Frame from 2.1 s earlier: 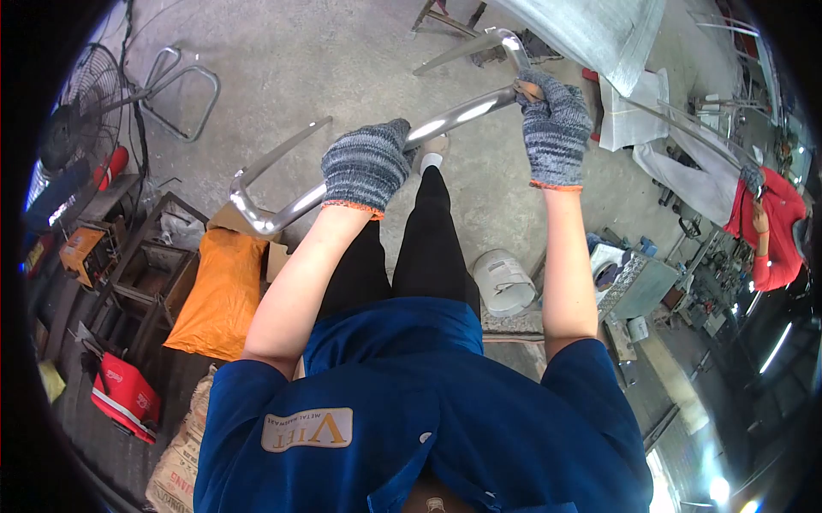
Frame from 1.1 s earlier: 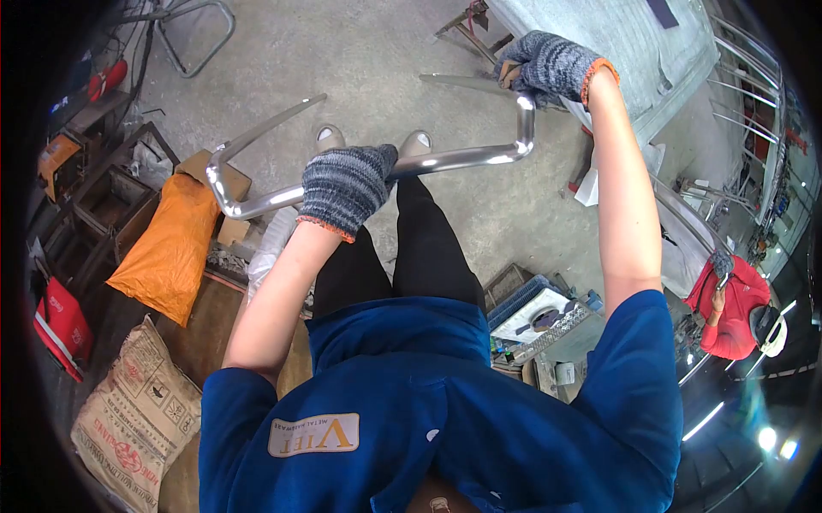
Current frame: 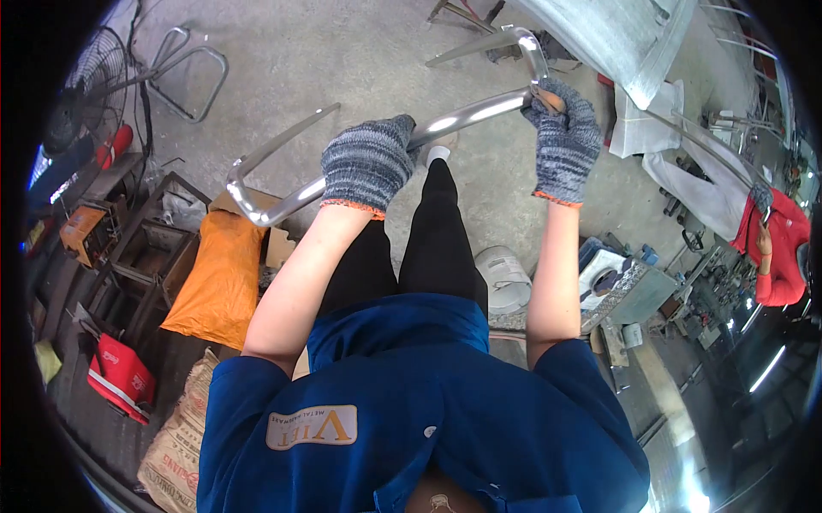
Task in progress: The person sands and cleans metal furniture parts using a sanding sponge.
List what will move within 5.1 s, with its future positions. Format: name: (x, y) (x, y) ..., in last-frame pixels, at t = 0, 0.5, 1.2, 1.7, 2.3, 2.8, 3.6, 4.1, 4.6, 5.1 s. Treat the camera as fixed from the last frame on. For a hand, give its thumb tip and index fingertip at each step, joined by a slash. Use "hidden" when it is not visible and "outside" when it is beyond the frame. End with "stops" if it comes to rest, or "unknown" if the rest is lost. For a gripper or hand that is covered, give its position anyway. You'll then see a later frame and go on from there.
bent chrome metal tube frame: (414, 137) (410, 130) (357, 168) (363, 168) (357, 154) (393, 121) (394, 124) (401, 117) (378, 131) (368, 129)
brown sanding sponge: (548, 99) (514, 110) (415, 100) (240, 153) (225, 162) (232, 194) (313, 199) (325, 196) (255, 227) (233, 198)
left hand: (411, 144)/(401, 137) (410, 138)/(397, 129) (355, 163)/(350, 147) (364, 162)/(364, 164) (353, 156)/(351, 166) (391, 109)/(393, 105) (407, 120)/(403, 117) (439, 100)/(435, 99) (410, 88)/(401, 69) (416, 87)/(416, 76)
right hand: (533, 101)/(541, 84) (496, 111)/(503, 98) (392, 127)/(395, 83) (246, 166)/(241, 153) (231, 169)/(227, 165) (237, 192)/(219, 193) (316, 189)/(306, 211) (325, 185)/(313, 212) (262, 222)/(246, 236) (244, 194)/(223, 201)

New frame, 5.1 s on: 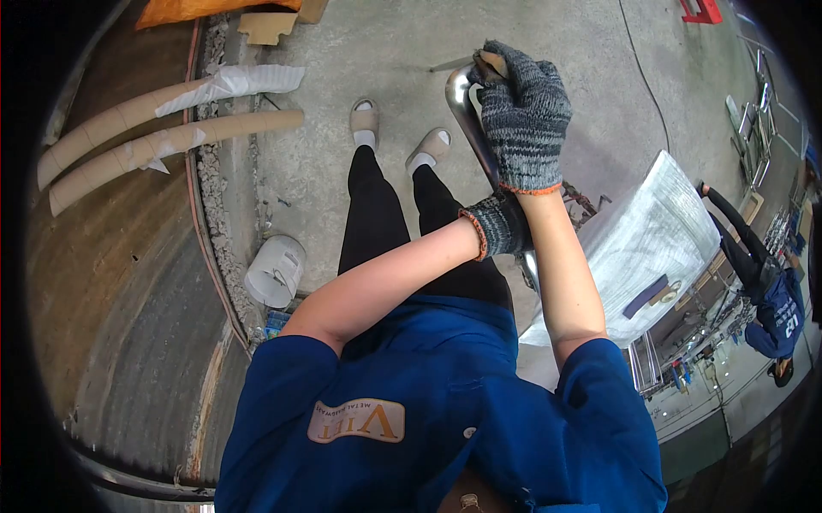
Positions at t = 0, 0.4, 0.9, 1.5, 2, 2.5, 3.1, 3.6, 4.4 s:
brown sanding sponge: (491, 63) (518, 51) (514, 47) (502, 60) (453, 117) (466, 144) (483, 66) (519, 52) (521, 47)
left hand: (548, 235)/(546, 224) (517, 236)/(510, 234) (514, 238)/(509, 234) (540, 240)/(547, 226) (517, 235)/(515, 229) (517, 230)/(511, 228) (549, 242)/(553, 220) (532, 239)/(529, 230) (518, 239)/(514, 238)
right hand: (492, 79)/(491, 49) (516, 59)/(512, 40) (508, 53)/(502, 44) (501, 67)/(506, 41) (467, 119)/(443, 95) (470, 146)/(446, 127) (483, 76)/(482, 49) (526, 60)/(520, 34) (511, 55)/(508, 44)

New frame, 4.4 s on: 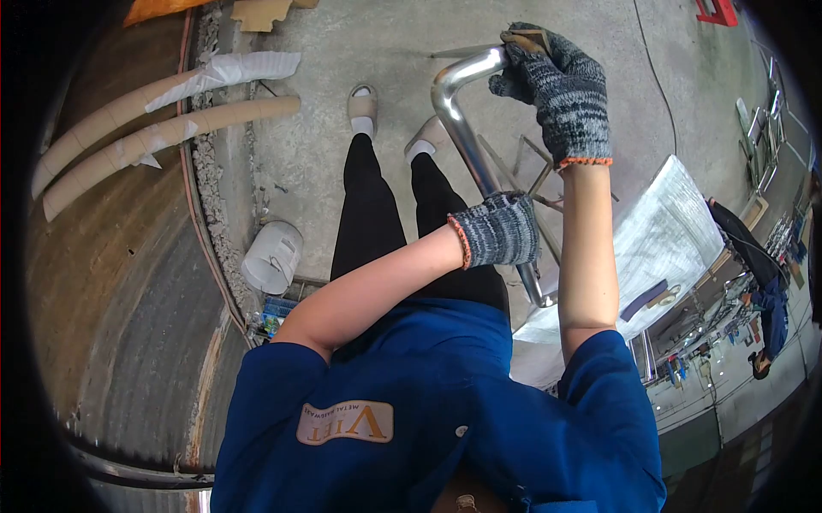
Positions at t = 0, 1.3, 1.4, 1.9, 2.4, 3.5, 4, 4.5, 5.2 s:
bent chrome metal tube frame: (487, 182) (499, 189) (500, 187) (499, 185) (498, 183) (491, 182) (497, 190) (499, 196) (519, 193)
brown sanding sponge: (524, 41) (470, 153) (497, 207) (436, 110) (483, 61) (525, 38) (462, 72) (486, 207) (480, 181)
left hand: (514, 244)/(509, 243) (517, 243)/(515, 239) (521, 248)/(518, 245) (521, 249)/(516, 244) (547, 254)/(554, 238) (514, 255)/(511, 250) (541, 262)/(548, 246) (517, 255)/(514, 250) (543, 265)/(543, 263)
right hand: (513, 49)/(510, 37) (478, 151)/(449, 135) (503, 201)/(477, 189) (447, 116)/(416, 92) (484, 75)/(486, 40) (515, 47)/(511, 37) (466, 82)/(460, 53) (499, 201)/(468, 190) (486, 167)/(453, 158)

